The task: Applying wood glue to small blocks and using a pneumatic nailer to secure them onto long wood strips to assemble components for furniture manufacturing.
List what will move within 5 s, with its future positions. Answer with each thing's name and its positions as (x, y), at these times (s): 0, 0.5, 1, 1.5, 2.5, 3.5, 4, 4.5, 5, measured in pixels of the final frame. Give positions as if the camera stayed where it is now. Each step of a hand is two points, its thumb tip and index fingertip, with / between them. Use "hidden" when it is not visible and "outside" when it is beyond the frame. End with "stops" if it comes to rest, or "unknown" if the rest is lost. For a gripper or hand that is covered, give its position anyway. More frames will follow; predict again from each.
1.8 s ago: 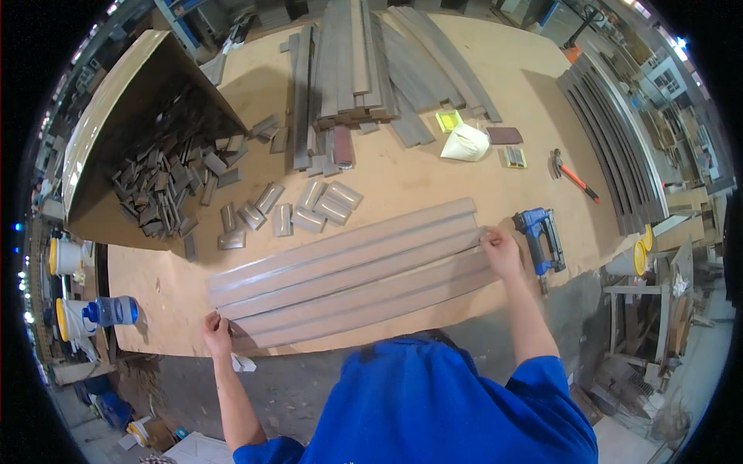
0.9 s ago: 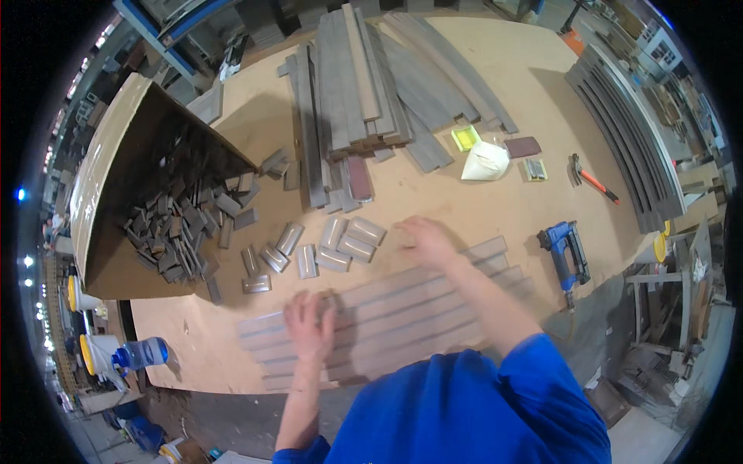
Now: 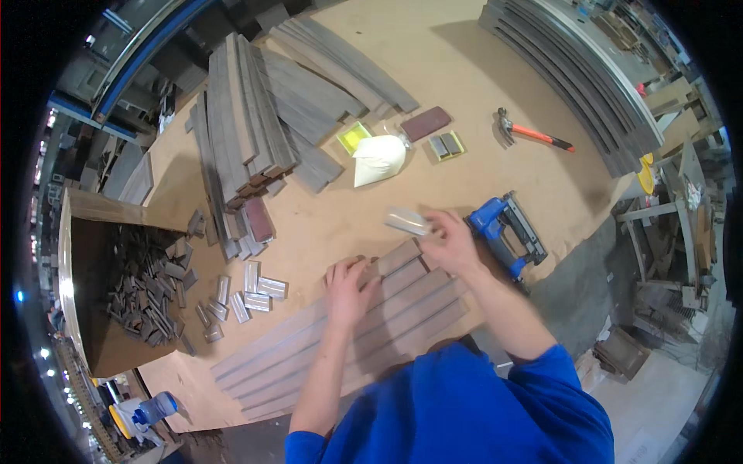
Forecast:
small wood block: (407, 222) (429, 228) (397, 248) (397, 250) (392, 255) (397, 249) (395, 247) (394, 251) (399, 247)
left hand: (370, 279)/(364, 259) (375, 276)/(365, 252) (382, 281)/(374, 255) (383, 279)/(376, 254) (378, 282)/(370, 257) (385, 276)/(376, 252) stops
right hand: (423, 242)/(426, 217) (447, 241)/(444, 217) (419, 260)/(404, 240) (418, 260)/(403, 240) (406, 268)/(407, 256) (452, 249)/(453, 240) (425, 249)/(411, 227) (422, 253)/(404, 237) (424, 253)/(405, 234)

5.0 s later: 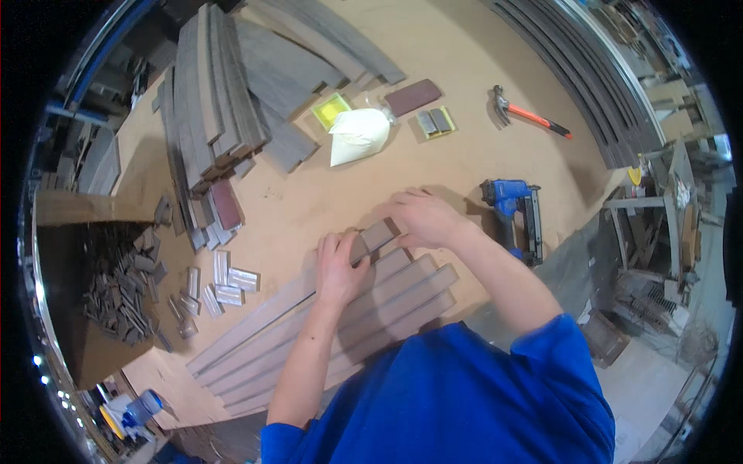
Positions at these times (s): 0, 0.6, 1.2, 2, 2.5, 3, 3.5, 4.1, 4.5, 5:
blue pneumatic nailer: (514, 213) (509, 207) (435, 230) (425, 238) (421, 240) (390, 242) (391, 244) (417, 232) (482, 181) (479, 188)
small wood block: (243, 280) (243, 280) (243, 280) (243, 280) (243, 280) (243, 280) (243, 280) (243, 280) (252, 274) (318, 279)
left hand: (365, 261)/(356, 235) (367, 257)/(357, 233) (371, 258)/(361, 232) (374, 258)/(362, 230) (374, 256)/(362, 229) (372, 258)/(355, 235) (371, 260)/(355, 239) (366, 261)/(351, 238) (263, 287)/(257, 267) (319, 288)/(313, 261)
right hand: (405, 240)/(384, 218) (494, 216)/(519, 175) (429, 234)/(416, 199) (417, 251)/(403, 216) (408, 254)/(399, 219) (379, 259)/(368, 226) (378, 262)/(369, 229) (394, 246)/(393, 204) (470, 202)/(468, 168) (399, 273)/(396, 241)

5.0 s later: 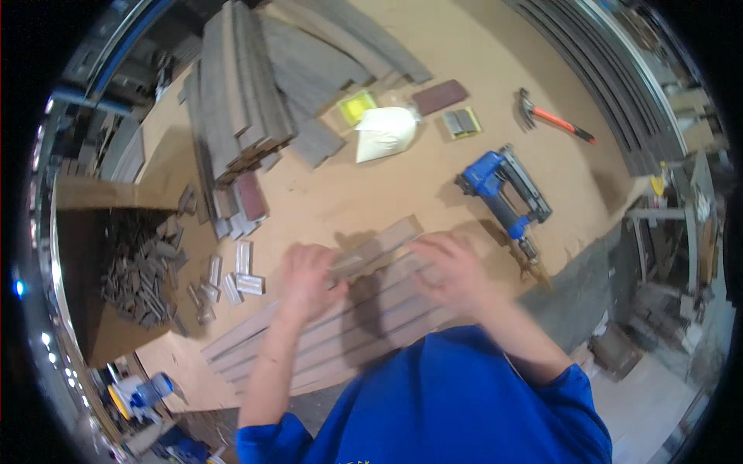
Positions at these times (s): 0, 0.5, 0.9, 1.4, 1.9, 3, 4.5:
long wood strip: (302, 295) (302, 295) (285, 285) (295, 263) stops
long wood strip: (313, 326) (313, 326) (313, 326) (311, 316) stops
small wood block: (399, 232) (399, 232) (377, 216) (374, 200) stops
small wood block: (341, 272) (426, 279) (462, 237) (443, 226) (441, 222) (410, 247) (410, 247)
left hand: (341, 281)/(337, 253) (407, 297)/(413, 263) (363, 246)/(355, 215) (389, 269)/(374, 250) (393, 271)/(378, 251) (398, 273)/(389, 245) (395, 272)/(387, 246)
right hand: (421, 269)/(419, 237) (436, 297)/(432, 270) (466, 261)/(472, 236) (454, 249)/(455, 223) (456, 240)/(456, 214) (432, 252)/(416, 233) (430, 253)/(420, 232)

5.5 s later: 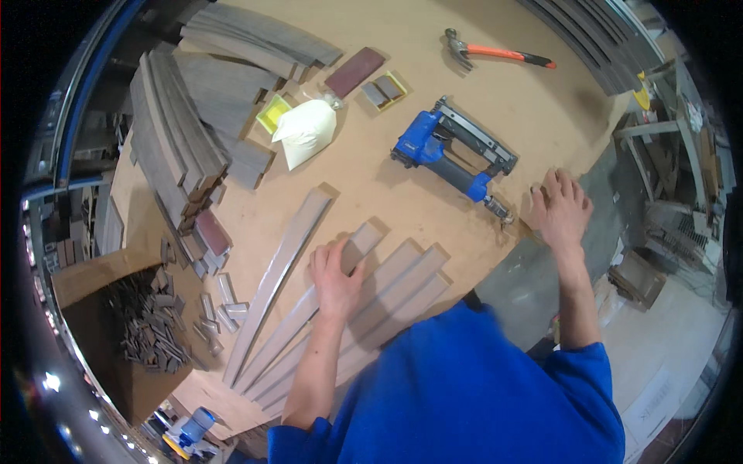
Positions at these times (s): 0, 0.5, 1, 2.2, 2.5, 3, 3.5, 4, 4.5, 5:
blue pneumatic nailer: (452, 148) (452, 148) (452, 148) (394, 223) (394, 230) (405, 238) (382, 243) (373, 245) (387, 252) (428, 160)
long wood strip: (297, 316) (303, 313) (299, 313) (310, 305) (310, 304) (307, 307) (305, 310) stops
small wood block: (366, 238) (369, 235) (362, 237) (379, 223) (378, 224) (376, 223) (370, 232) stops
left hand: (361, 262)/(344, 240) (365, 260)/(347, 238) (360, 260)/(342, 239) (373, 256)/(355, 231) (376, 256)/(356, 231) (373, 254)/(354, 228) (369, 257)/(347, 236) (371, 258)/(349, 238) (369, 257)/(349, 238) (362, 264)/(343, 241)
right hand: (540, 187)/(557, 169) (394, 234)/(384, 207) (437, 213)/(431, 180) (386, 238)/(367, 207) (384, 246)/(367, 208) (395, 258)/(377, 218) (371, 263)/(356, 224) (361, 266)/(349, 228) (374, 275)/(364, 235) (424, 181)/(418, 134)

